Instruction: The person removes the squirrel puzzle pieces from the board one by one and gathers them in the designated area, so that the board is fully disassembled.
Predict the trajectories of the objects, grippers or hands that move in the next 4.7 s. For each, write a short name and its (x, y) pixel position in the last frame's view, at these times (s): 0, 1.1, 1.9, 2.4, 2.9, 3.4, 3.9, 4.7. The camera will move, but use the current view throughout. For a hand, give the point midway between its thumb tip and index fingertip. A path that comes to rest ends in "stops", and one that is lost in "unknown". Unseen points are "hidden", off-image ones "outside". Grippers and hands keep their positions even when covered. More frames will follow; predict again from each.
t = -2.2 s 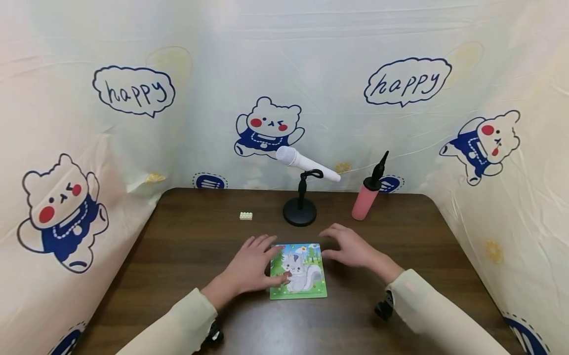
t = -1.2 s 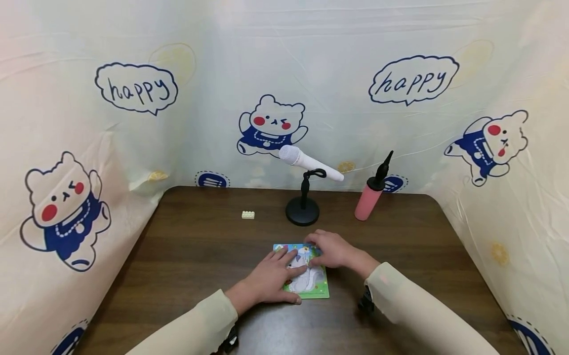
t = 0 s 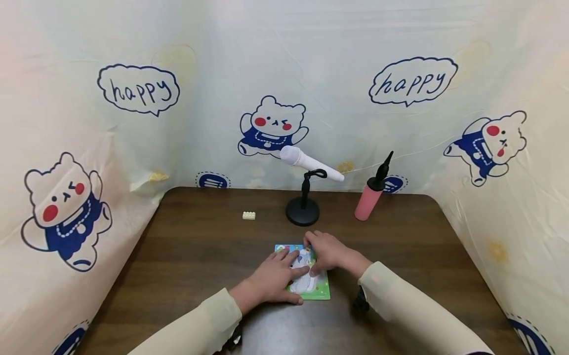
jigsaw piece with sky, flower and trees: (310, 253) (317, 256) (364, 248) (387, 250) stops
right hand: (298, 261) (305, 252) (357, 240) (378, 245) (378, 245) (332, 239) (297, 252) (293, 253)

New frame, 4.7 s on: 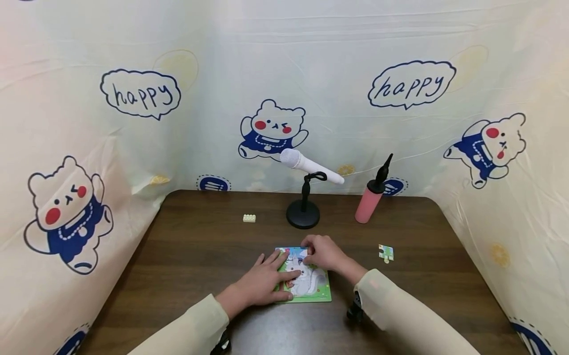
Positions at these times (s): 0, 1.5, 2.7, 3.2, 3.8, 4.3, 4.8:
blue jigsaw piece with squirrel ear: (300, 255) (359, 248) stops
right hand: (294, 256) (355, 244) (355, 246) (321, 244) (281, 258) stops

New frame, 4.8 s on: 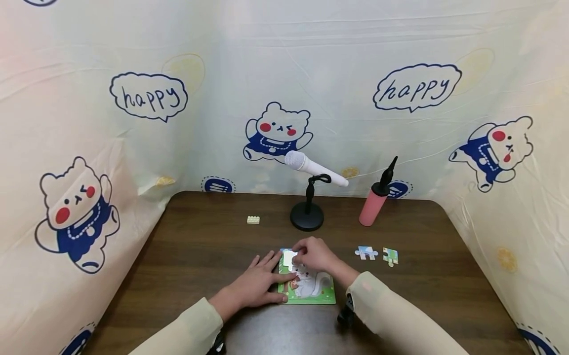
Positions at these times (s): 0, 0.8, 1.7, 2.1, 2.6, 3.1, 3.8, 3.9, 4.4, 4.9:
jigsaw piece with green treetop: (289, 258) (290, 261) (343, 251) stops
right hand: (284, 257) (287, 252) (337, 245) (338, 247) (337, 249) (333, 247) (309, 272) stops

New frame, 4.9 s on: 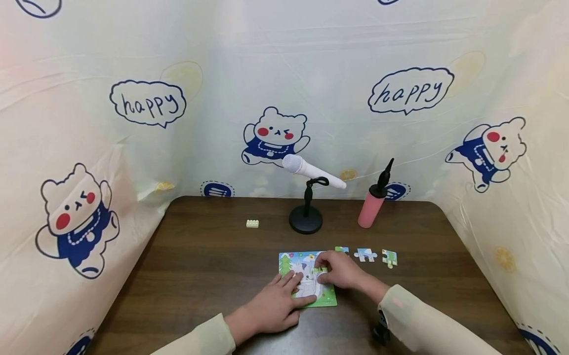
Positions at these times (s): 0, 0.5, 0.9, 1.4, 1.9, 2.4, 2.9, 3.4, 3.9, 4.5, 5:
jigsaw piece with white squirrel tail: (318, 274) (320, 278) (331, 274) (378, 273) (393, 280) stops
left hand: (300, 306) (301, 307) (300, 305) (291, 300) stops
right hand: (308, 275) (309, 270) (322, 264) (370, 266) (385, 273) (385, 275) (361, 266) (305, 271) (296, 276) (296, 276) (296, 270)

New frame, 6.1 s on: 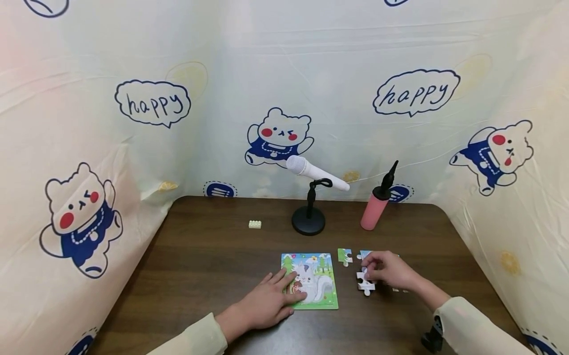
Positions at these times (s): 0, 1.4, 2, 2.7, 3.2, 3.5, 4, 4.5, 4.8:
green jigsaw piece with brown acorn: hidden hidden (294, 280) (293, 279) (292, 277) (290, 276) (296, 269) (331, 267) (348, 274)
right hand: (356, 272) (361, 271) (307, 272) (286, 278) (286, 276) (286, 275) (293, 269) (328, 264) (343, 270)

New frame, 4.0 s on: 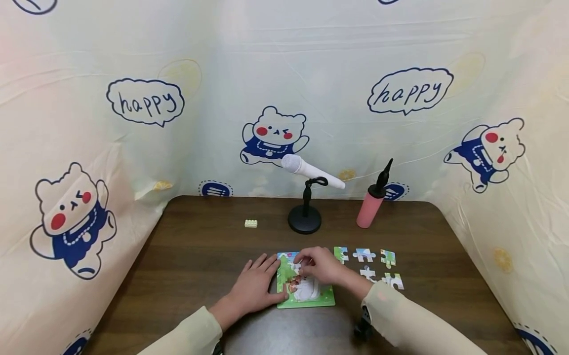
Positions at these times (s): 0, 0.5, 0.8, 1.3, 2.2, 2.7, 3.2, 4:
green jigsaw piece with brown acorn: (292, 268) (327, 265) (343, 272) (345, 275) stops
right hand: (289, 268) (324, 262) (339, 268) (341, 272) (337, 269) (311, 286) (308, 291) (309, 291)

